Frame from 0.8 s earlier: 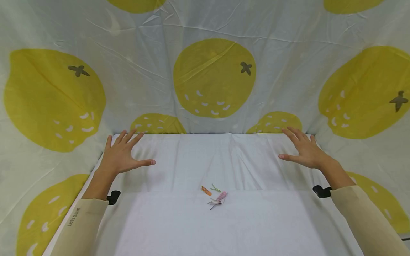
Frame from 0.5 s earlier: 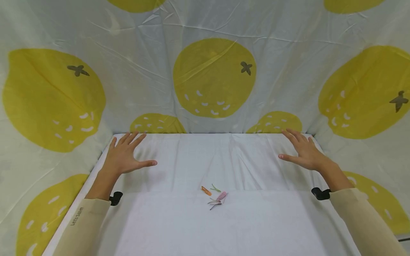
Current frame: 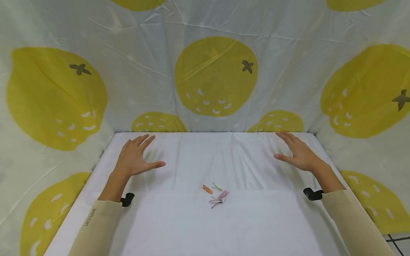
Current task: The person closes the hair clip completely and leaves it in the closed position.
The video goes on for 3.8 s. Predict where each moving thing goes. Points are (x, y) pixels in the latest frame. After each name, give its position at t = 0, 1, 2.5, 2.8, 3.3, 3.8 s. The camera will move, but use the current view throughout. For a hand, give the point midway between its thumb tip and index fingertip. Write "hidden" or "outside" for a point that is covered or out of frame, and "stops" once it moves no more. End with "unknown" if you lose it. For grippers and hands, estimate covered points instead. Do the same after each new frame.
left hand: (154, 150) (172, 158) (201, 175) (204, 177) (206, 180) (208, 181)
right hand: (273, 144) (249, 152) (220, 175) (216, 181) (214, 188) (213, 192)

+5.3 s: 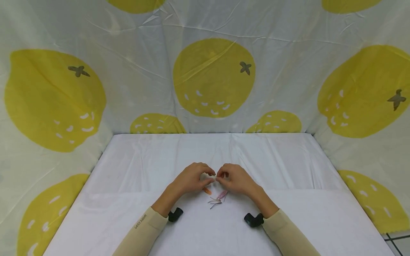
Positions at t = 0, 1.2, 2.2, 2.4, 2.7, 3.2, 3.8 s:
green hair clip: (214, 177) (217, 164) (215, 161) stops
left hand: (210, 179) (210, 165) (209, 164) stops
right hand: (213, 180) (214, 167) stops

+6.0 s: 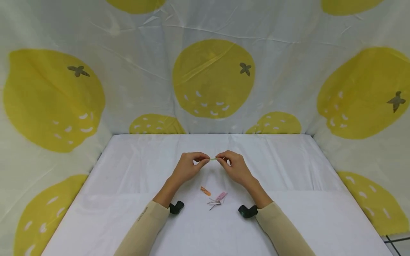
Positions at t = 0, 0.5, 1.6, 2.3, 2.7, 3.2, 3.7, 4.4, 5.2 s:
left hand: (204, 160) (202, 157) (202, 153) (203, 154) (202, 154) (201, 155) (199, 159) (196, 170) (199, 185)
right hand: (212, 159) (210, 157) (210, 154) (212, 154) (212, 154) (215, 155) (218, 157) (218, 163) (214, 175)

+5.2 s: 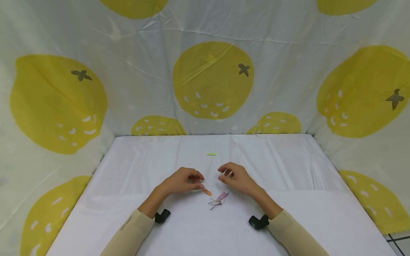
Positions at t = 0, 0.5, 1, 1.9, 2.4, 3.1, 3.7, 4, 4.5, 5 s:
orange hair clip: (207, 191) (207, 191) (206, 191) (210, 177) (213, 168) (215, 160) stops
left hand: (199, 185) (198, 189) (198, 191) (202, 180) (206, 173) (209, 164) stops
right hand: (215, 175) (208, 185) (204, 192) (208, 181) (212, 172) (214, 162) stops

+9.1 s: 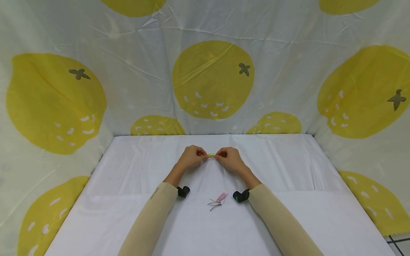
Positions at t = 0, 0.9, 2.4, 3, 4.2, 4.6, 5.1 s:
left hand: (203, 157) (202, 158) (200, 163) (197, 170) (204, 190) (208, 196) (208, 196)
right hand: (212, 157) (211, 157) (216, 162) (219, 170) (221, 192) (219, 196) (218, 198)

